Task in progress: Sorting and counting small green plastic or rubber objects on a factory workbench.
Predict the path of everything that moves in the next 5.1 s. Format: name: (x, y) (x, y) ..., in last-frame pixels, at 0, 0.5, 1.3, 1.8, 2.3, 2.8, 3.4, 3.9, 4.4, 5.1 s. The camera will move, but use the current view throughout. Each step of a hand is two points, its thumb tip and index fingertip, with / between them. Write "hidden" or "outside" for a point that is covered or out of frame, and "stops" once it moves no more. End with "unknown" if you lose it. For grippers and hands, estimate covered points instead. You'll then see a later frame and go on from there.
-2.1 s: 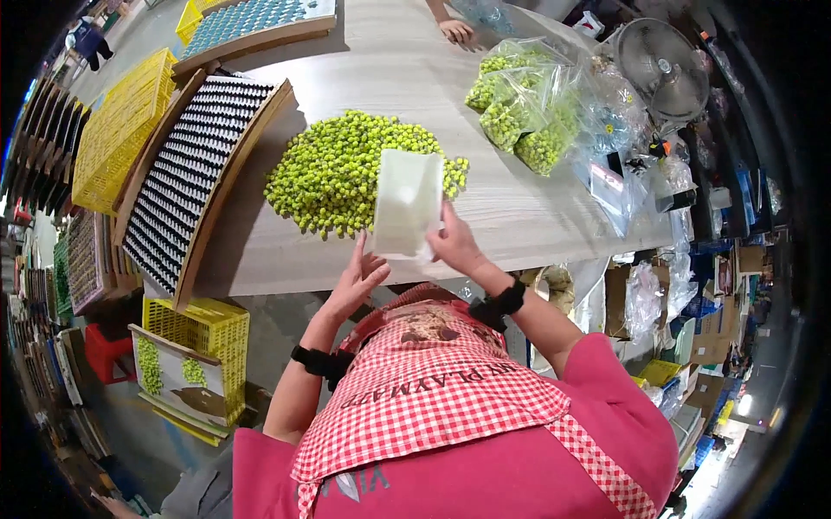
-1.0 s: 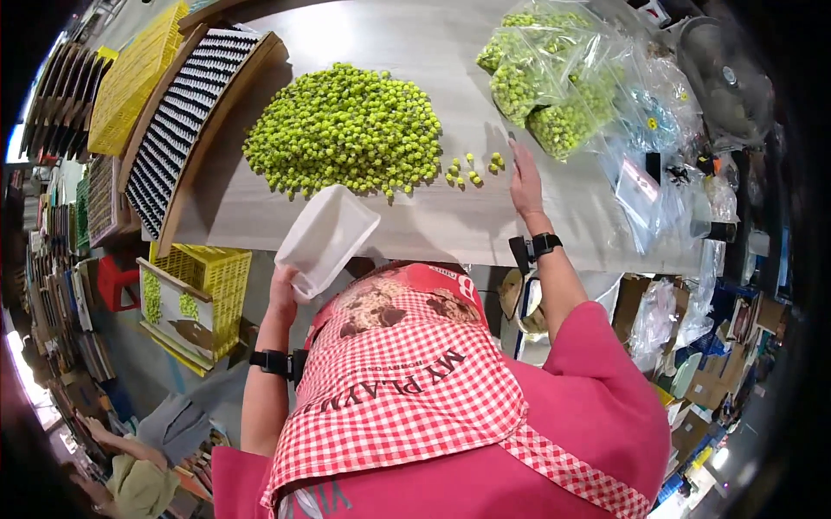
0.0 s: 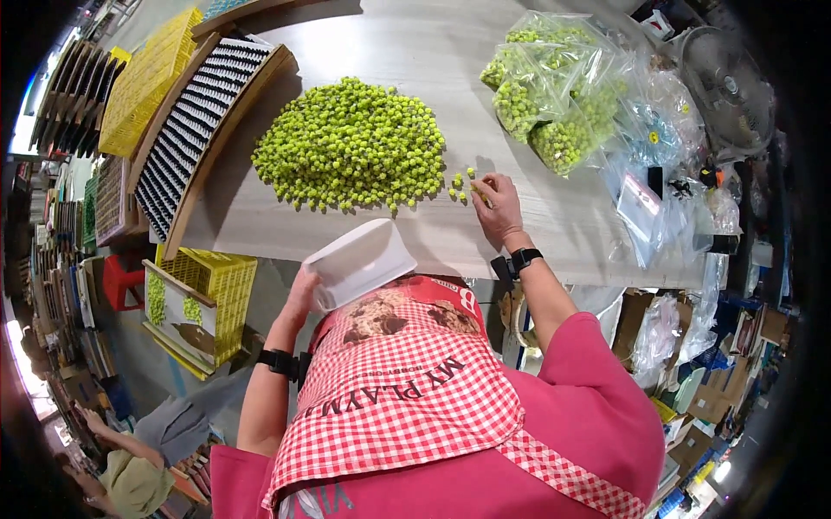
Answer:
translucent white plastic container: (360, 263) (356, 266) (349, 273) (349, 272) (338, 259) (288, 247) hidden hidden hidden (251, 225)
small bunch of green pieces: (465, 187) (510, 197) (460, 189) (504, 196) hidden hidden hidden hidden hidden hidden
left hand: (318, 276)/(325, 259) (316, 280)/(321, 263) (311, 289)/(316, 270) (311, 288)/(320, 271) (301, 279)/(306, 264) (278, 252)/(258, 227) (278, 225)/(274, 192) (265, 227)/(257, 198) (251, 218)/(242, 192) (244, 220)/(234, 189)
right hand: (478, 197)/(476, 183) (509, 196)/(511, 183) (459, 189)/(460, 178) (502, 198)/(506, 184) (493, 193)/(495, 181) (484, 204)/(486, 186) (478, 200)/(481, 183) (478, 203)/(479, 186) (482, 201)/(484, 184) (496, 198)/(495, 180)

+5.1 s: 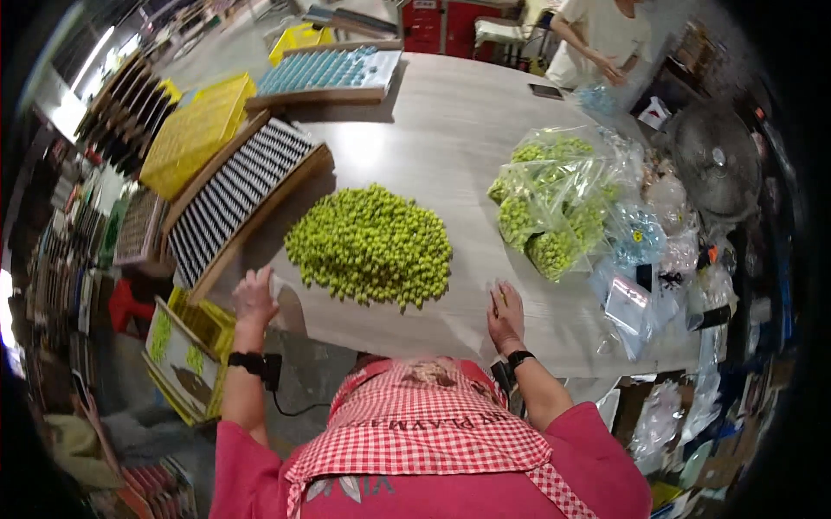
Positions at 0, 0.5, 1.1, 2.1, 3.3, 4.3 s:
translucent white plastic container: (275, 305) (244, 300) (231, 298) (235, 271) stops
left hand: (269, 299)/(265, 270) (228, 314)/(222, 311) (274, 282)/(263, 261) (288, 257)/(283, 267) (303, 235)/(294, 236) (313, 240)/(307, 230)
right hand: (492, 306)/(491, 290) (494, 312)/(493, 295) (492, 312)/(500, 295) (488, 322)/(497, 305) stops

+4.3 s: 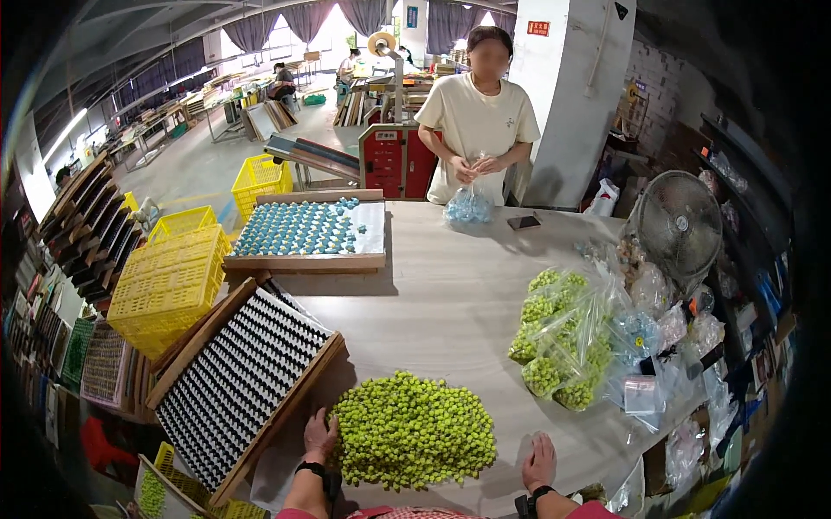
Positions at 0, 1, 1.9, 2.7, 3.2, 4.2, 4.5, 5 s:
left hand: (336, 420)/(325, 408) (343, 424)/(331, 408) (342, 424)/(330, 408) (343, 424)/(331, 408) (343, 424)/(330, 409) (340, 420)/(327, 402) (351, 441)/(342, 421) outside

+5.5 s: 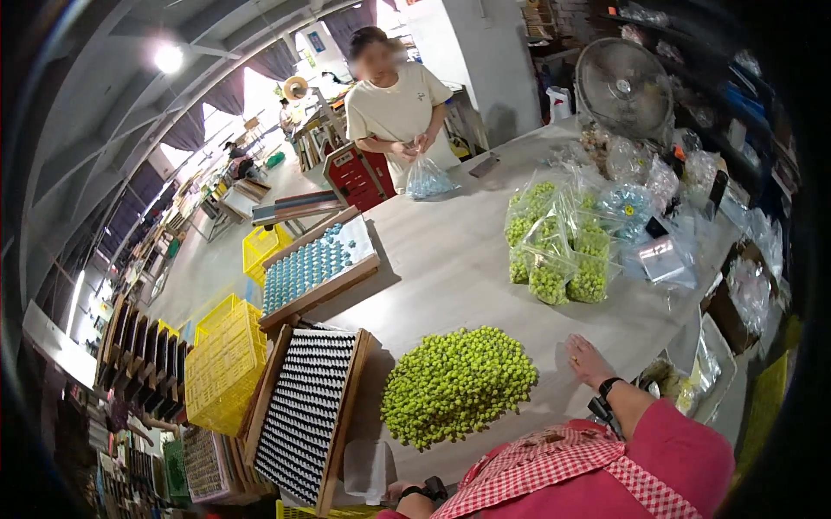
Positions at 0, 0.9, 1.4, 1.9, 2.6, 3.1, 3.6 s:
right hand: (568, 363)/(567, 347) (569, 364)/(571, 347) (571, 363)/(569, 346) (570, 363)/(570, 346) (589, 358)/(587, 344) (589, 361)/(587, 348) (594, 363)/(592, 349)

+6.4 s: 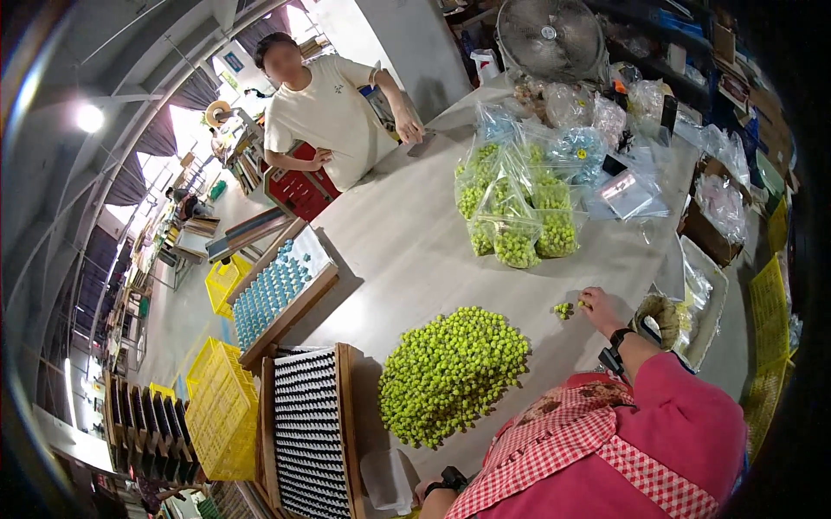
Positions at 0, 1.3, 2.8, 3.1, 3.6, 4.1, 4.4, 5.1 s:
right hand: (582, 309)/(580, 299) (582, 303)/(577, 295) (564, 311)/(563, 304) (569, 311)/(565, 304) (571, 312)/(567, 306) (572, 312)/(567, 307) (573, 313)/(567, 306) (591, 300)/(586, 283)

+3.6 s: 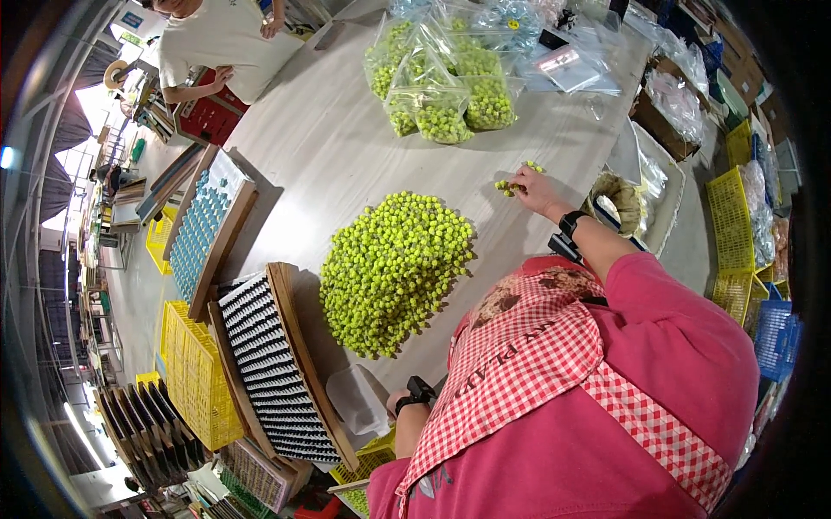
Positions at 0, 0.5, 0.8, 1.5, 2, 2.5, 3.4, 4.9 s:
small bunch of green pieces: (509, 187) (507, 187) (509, 188) (525, 176) (526, 176) (528, 176) (523, 182) (519, 185)
left hand: (419, 402)/(414, 402) (420, 395)/(413, 397) (421, 398)/(414, 400) (421, 399)/(414, 399) (419, 400)/(415, 401) (420, 395)/(414, 398) (425, 365)/(424, 372) (402, 385)/(398, 392)
right hand: (516, 190)/(510, 184) (517, 190)/(511, 185) (519, 191)/(511, 184) (537, 177)/(530, 159) (541, 176)/(536, 160) (543, 178)/(538, 161) (532, 177)/(535, 166) (533, 177)/(533, 166)

